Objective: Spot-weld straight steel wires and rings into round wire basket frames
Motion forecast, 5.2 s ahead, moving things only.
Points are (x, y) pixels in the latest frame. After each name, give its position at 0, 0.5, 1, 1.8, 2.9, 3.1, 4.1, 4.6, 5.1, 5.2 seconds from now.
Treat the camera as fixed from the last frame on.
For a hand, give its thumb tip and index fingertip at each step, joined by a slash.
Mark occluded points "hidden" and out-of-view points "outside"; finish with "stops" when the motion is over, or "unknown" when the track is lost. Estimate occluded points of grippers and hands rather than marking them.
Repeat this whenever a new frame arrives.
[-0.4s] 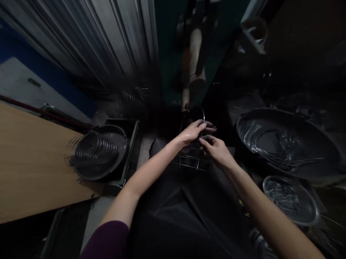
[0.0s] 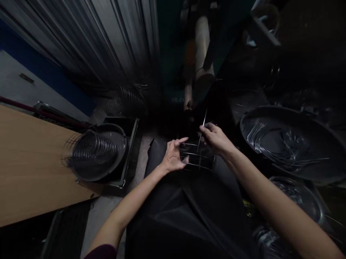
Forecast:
round wire basket frame: (197, 156) (191, 129) (191, 124) (191, 122) (193, 121) (193, 121) (193, 121) (192, 124) (187, 124) (187, 124)
U-shaped steel wire: (203, 125) (197, 108) (196, 108) hidden (186, 113) (186, 113) (186, 113) (183, 114) (184, 111) (185, 110)
U-shaped steel wire: hidden hidden hidden hidden hidden hidden (248, 86) (211, 89) (197, 101) (196, 103)
left hand: (188, 157)/(186, 137) (184, 131)/(176, 108) (184, 124)/(176, 101) (184, 121)/(177, 95) (190, 148)/(189, 138) (210, 153)/(214, 144) (222, 132)/(224, 140) (181, 119)/(177, 96) (177, 118)/(167, 97) (176, 118)/(167, 97)
right hand: (198, 125)/(201, 127) (195, 94)/(198, 100) (192, 92)/(197, 97) (192, 93)/(198, 96) (269, 138)/(278, 143) (276, 140)/(287, 143) (228, 115)/(221, 120) (208, 90)/(206, 96) (196, 93)/(199, 95) (195, 93)/(197, 96)

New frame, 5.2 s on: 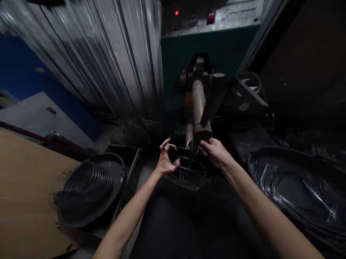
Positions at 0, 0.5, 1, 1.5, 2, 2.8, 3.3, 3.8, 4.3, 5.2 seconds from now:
round wire basket frame: (190, 168) (188, 167) (191, 172) (206, 234) (201, 217) (198, 217) (196, 214) (194, 199) (194, 172) (195, 164)
U-shaped steel wire: (188, 149) (186, 147) (190, 152) (200, 165) (203, 169) (203, 164) (206, 163) (205, 156) (203, 145) hidden
U-shaped steel wire: (198, 148) (190, 154) (204, 146) (209, 163) (211, 175) (209, 169) (210, 169) (205, 160) (210, 145) hidden
left hand: (178, 159)/(169, 140) (177, 158)/(167, 138) (180, 164)/(173, 144) (180, 194)/(171, 161) (224, 196)/(223, 189) (216, 191)/(212, 188) (178, 232)/(188, 214) (186, 202)/(185, 179) (189, 174)/(184, 159) (187, 162)/(181, 142)
right hand: (197, 140)/(199, 141) (194, 140)/(197, 141) (205, 135)/(205, 134) (242, 197)/(235, 194) (206, 158)/(203, 156) (214, 188)/(206, 175) (194, 199)/(195, 201) (192, 174)/(196, 174) (198, 148)/(202, 148) (205, 133)/(208, 139)

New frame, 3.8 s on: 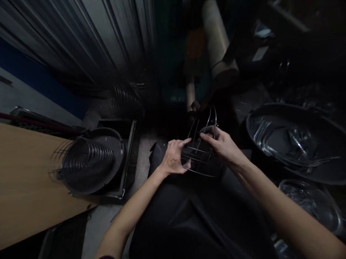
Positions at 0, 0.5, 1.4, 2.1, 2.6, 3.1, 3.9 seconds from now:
round wire basket frame: (199, 158) (201, 132) (201, 124) (195, 128) (194, 125) (208, 148) (232, 244)
U-shaped steel wire: (209, 117) (210, 102) hidden hidden hidden (224, 107) (228, 168)
U-shaped steel wire: (215, 117) (222, 99) hidden hidden hidden (229, 107) (228, 168)
left hand: (191, 161)/(191, 140) (193, 136)/(191, 119) (191, 124)/(186, 100) (184, 123)/(178, 107) (183, 121)/(177, 102) (191, 146)/(194, 129) (196, 163)/(195, 169)
right hand: (200, 134)/(202, 134) (208, 103)/(209, 106) (213, 87)/(216, 95) (203, 93)/(207, 93) (200, 91)/(207, 92) (210, 126)/(208, 128) (284, 202)/(260, 195)

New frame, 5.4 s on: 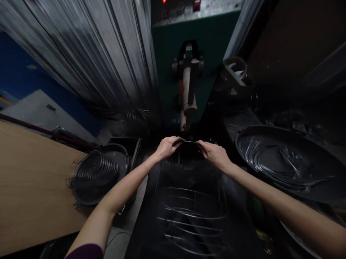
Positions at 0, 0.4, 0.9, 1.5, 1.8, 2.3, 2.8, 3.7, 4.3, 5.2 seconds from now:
round wire basket frame: (192, 219) (195, 211) (193, 200) (192, 199) (188, 196) (190, 197) (191, 191) (179, 154) (165, 149) (163, 146)
U-shaped steel wire: (189, 142) (187, 137) (186, 130) (187, 130) (186, 130) (189, 130) (197, 125) (199, 137) (186, 134) (180, 134)
U-shaped steel wire: (189, 142) (187, 137) (186, 130) (187, 130) (186, 130) (189, 130) (197, 125) (201, 143) (187, 140) (182, 141)
small metal wire piece: hidden hidden hidden hidden hidden hidden hidden hidden (203, 151) (187, 134)
left hand: (183, 145)/(185, 142) (179, 139)/(180, 138) (178, 133)/(180, 132) (177, 132)/(178, 132) (176, 132)/(176, 133) (180, 133)/(178, 133) (155, 171)/(160, 180) (164, 145)/(168, 147) (154, 144)/(158, 142) (152, 141)/(156, 139)
right hand: (201, 148)/(197, 144) (202, 142)/(195, 137) (203, 136)/(192, 129) (195, 133)/(195, 133) (192, 131)/(195, 135) (199, 134)/(200, 139) (222, 143)/(221, 149) (298, 217)/(299, 221) (209, 153)/(210, 151) (187, 135)/(191, 136)

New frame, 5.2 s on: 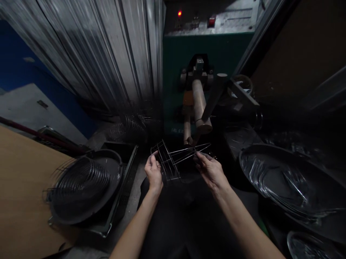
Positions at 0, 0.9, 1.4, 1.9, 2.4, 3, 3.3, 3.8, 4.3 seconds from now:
round wire basket frame: (165, 161) (165, 158) (165, 164) (179, 180) (194, 190) (181, 174) (175, 169) (167, 166) (164, 165)
U-shaped steel wire: (185, 149) (179, 142) (183, 156) (213, 152) (216, 155) (205, 157) (201, 156) (193, 153) (186, 151)
U-shaped steel wire: (187, 157) (182, 150) (185, 161) (213, 152) (217, 158) (207, 163) (203, 163) (194, 161) (188, 159)
small metal wire piece: hidden hidden hidden hidden hidden hidden hidden (205, 157) (195, 152)
left hand: (154, 154)/(157, 152) (153, 148)/(156, 146) (156, 162)/(162, 160) (155, 164)/(165, 169) (170, 166)/(174, 169) (167, 163)/(169, 168) (162, 162)/(165, 166) (154, 159)/(158, 164) (152, 154)/(157, 159)
right hand: (195, 152)/(198, 153) (203, 154)/(203, 156) (187, 169)/(183, 166) (195, 198)/(193, 198) (219, 222)/(206, 215) outside (318, 249)/outside (207, 158)/(207, 159) (197, 153)/(200, 154)

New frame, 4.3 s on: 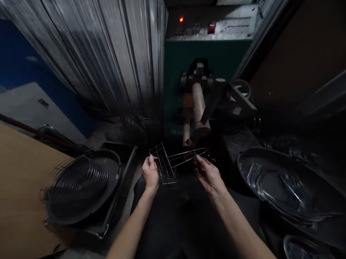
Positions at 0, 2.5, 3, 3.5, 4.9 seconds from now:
round wire basket frame: hidden outside (32, 206) (128, 182) (189, 202)

